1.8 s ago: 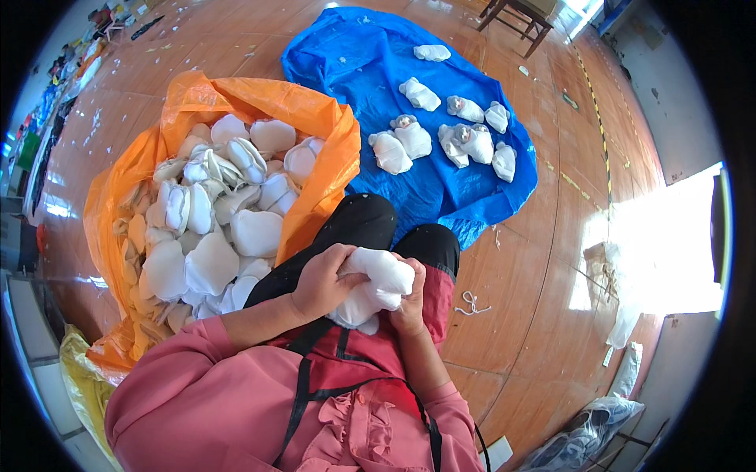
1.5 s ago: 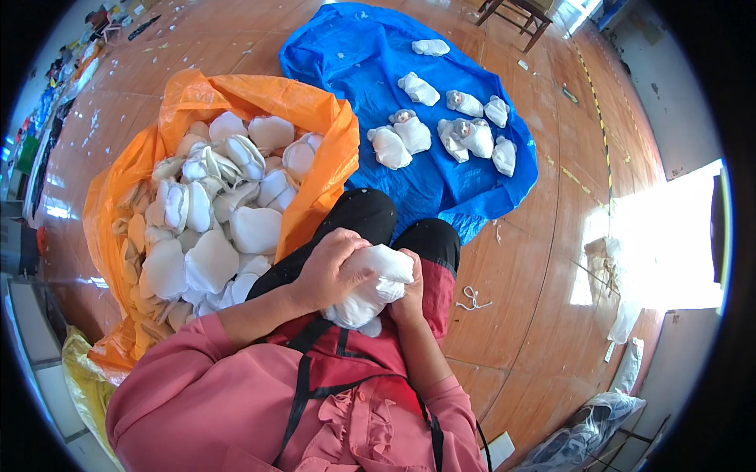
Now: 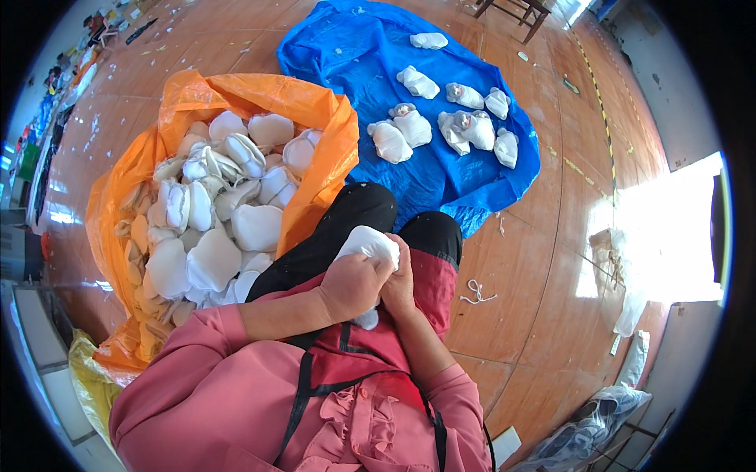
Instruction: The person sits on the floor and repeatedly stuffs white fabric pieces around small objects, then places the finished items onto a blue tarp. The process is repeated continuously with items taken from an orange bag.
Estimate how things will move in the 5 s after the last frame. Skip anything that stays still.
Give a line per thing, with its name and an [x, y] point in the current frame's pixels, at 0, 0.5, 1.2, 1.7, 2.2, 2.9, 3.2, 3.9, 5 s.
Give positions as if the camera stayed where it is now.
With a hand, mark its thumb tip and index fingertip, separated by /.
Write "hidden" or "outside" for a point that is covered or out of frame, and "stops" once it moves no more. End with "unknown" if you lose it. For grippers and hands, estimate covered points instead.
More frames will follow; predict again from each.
white plush doll with grey hood: [369, 260] [371, 263] [401, 267] [396, 284] [394, 290] [386, 285] [390, 286] [388, 278] [374, 266]
left hand: [385, 276]/[384, 268] [402, 289]/[412, 285] [404, 278]/[404, 260] [404, 281]/[392, 254] [388, 289]/[372, 282] [389, 278]/[374, 262] [391, 275]/[375, 275] [387, 264]/[376, 256] [374, 249]/[367, 236]
right hand: [367, 261]/[384, 241] [380, 259]/[385, 246] [387, 265]/[387, 245] [398, 277]/[400, 246] [401, 275]/[400, 259] [396, 270]/[398, 254] [388, 267]/[393, 256] [405, 257]/[399, 244] [393, 252]/[402, 234]

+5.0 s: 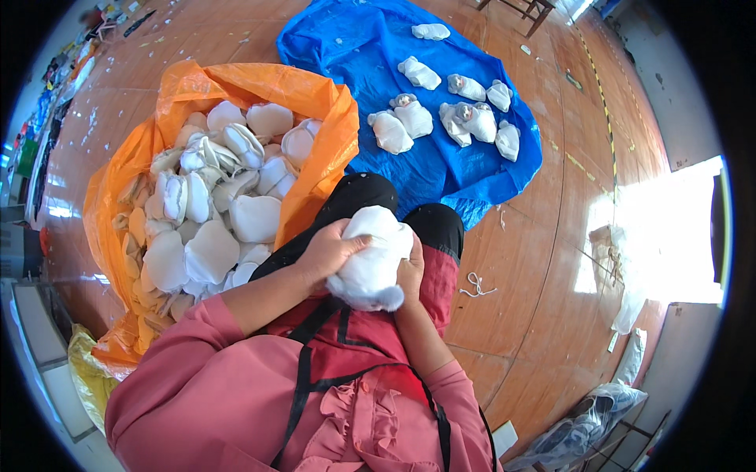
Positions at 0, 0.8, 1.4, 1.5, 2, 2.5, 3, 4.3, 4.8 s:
white plush doll with grey hood: [373, 258] [386, 241] [366, 252] [366, 254] [364, 253] [354, 231] [351, 224] [415, 86] [415, 86]
left hand: [373, 242]/[366, 229] [376, 230]/[378, 208] [380, 252]/[365, 218] [379, 257]/[369, 224] [376, 252]/[374, 225] [352, 196]/[353, 189] [339, 232]/[344, 197] [313, 116]/[310, 122] [266, 235]/[256, 228]
right hand: [393, 245]/[401, 226] [386, 266]/[395, 242] [389, 254]/[379, 238] [387, 255]/[378, 240] [388, 256]/[378, 237] [395, 248]/[381, 243] [363, 263]/[374, 242] [368, 254]/[361, 250] [368, 246]/[363, 244]

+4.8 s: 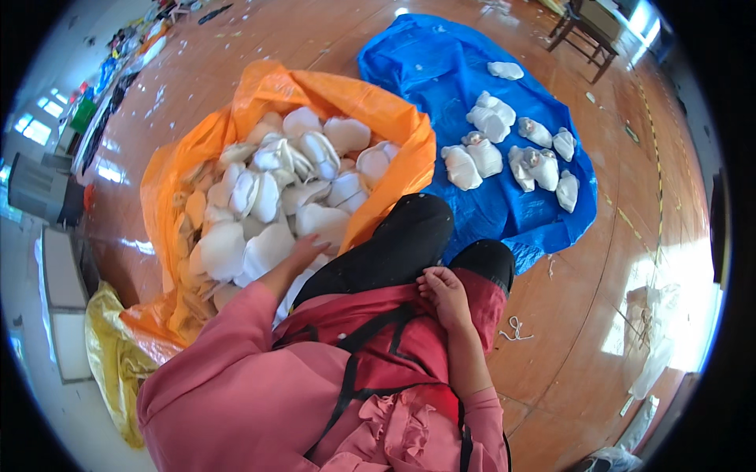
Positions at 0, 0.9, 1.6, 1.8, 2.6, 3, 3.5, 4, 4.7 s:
white inside-out fabric doll shell: hidden hidden [291, 270] [303, 190] [437, 245] [422, 239] [421, 246] [426, 248] [436, 232]
left hand: [327, 245]/[316, 236] [321, 272]/[316, 266] [289, 274]/[283, 259] [293, 202]/[280, 188] [424, 239]/[417, 225] [419, 238]/[413, 216] [423, 242]/[416, 218] [429, 237]/[427, 224] [418, 232]/[420, 227]
right hand: [430, 274]/[425, 271] [432, 275]/[428, 272] [428, 274]/[423, 272] [429, 275]/[425, 270] [477, 272]/[460, 251] [454, 280]/[469, 263] [434, 285]/[442, 276] [407, 299]/[424, 287] [450, 274]/[459, 268]

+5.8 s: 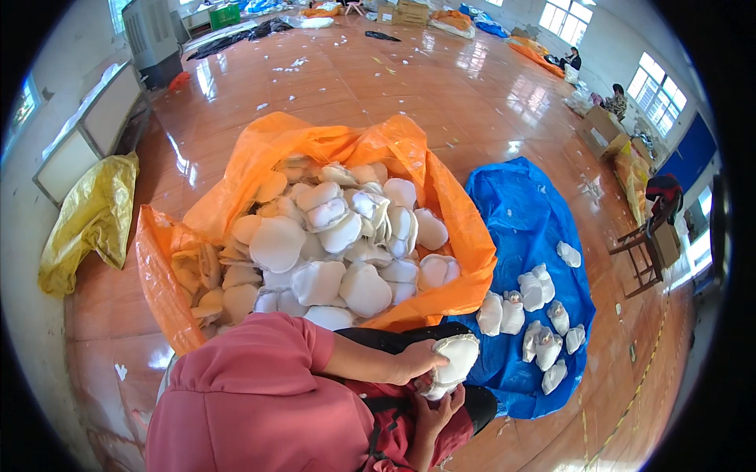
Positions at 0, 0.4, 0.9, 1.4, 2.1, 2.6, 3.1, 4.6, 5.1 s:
white inside-out fabric doll shell: [450, 363] [453, 366] [444, 379] [455, 366] [464, 380] [456, 359] [445, 357] [455, 358] [461, 371]
left hand: [447, 360]/[451, 355] [453, 363]/[459, 358] [456, 366]/[478, 332] [454, 363]/[461, 337] [450, 386]/[468, 379] [452, 344]/[454, 330] [437, 337]/[442, 338] [445, 348]/[448, 328] [441, 368]/[456, 375]
right hand: [419, 395]/[445, 386] [425, 390]/[457, 389] [450, 410]/[456, 390] [454, 397]/[459, 393] [449, 395]/[453, 389] [454, 397]/[457, 392] [453, 398]/[455, 393] [457, 391]/[458, 388] [455, 398]/[447, 398]

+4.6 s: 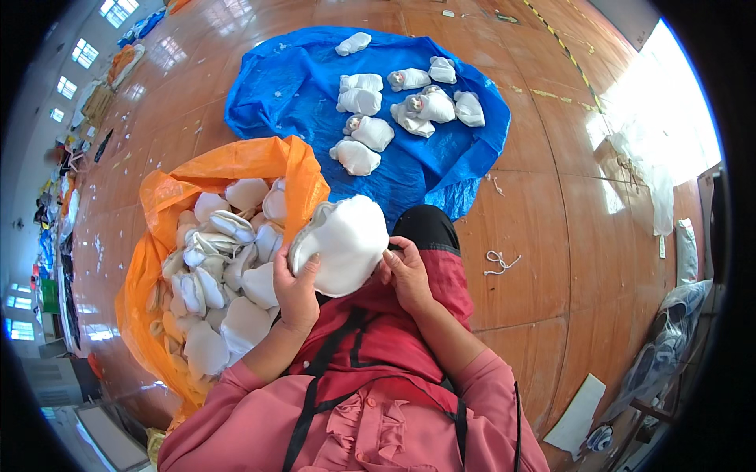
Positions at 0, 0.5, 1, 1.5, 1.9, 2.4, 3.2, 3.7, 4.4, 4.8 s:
white inside-out fabric doll shell: [340, 244] [351, 248] [347, 248] [348, 249] [358, 245] [366, 259] [373, 262] [371, 260] [361, 264] [356, 266]
left hand: [314, 257]/[299, 243] [329, 275]/[333, 270] [329, 278]/[336, 272] [360, 304]/[369, 291] [381, 311]/[389, 299] [331, 246]/[326, 234] [334, 252]/[332, 244] [338, 275]/[339, 263] [336, 304]/[338, 257] [343, 286]/[341, 241]
right hand: [387, 251]/[387, 246] [392, 258]/[387, 267] [391, 258]/[383, 269] [387, 258]/[373, 248] [383, 258]/[380, 239] [392, 265]/[372, 252] [393, 267]/[375, 249] [396, 262]/[386, 234] [389, 268]/[384, 242] [381, 274]/[374, 252]

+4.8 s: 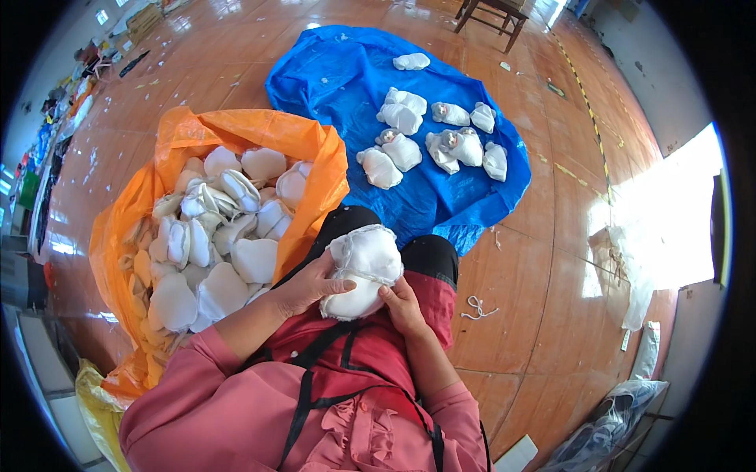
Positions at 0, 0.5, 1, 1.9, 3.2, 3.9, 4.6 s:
white inside-out fabric doll shell: [363, 271] [360, 274] [354, 281] [333, 267] [333, 266] hidden hidden
left hand: [355, 287]/[358, 244] [359, 280]/[363, 246] [352, 284]/[354, 257] [315, 251]/[324, 235] [315, 243]/[327, 230] unknown
right hand: [380, 286]/[377, 263] [376, 292]/[369, 275] [372, 297]/[362, 279] [419, 272]/[413, 270] [408, 276]/[401, 280] [409, 273]/[400, 270] [403, 276]/[400, 278]

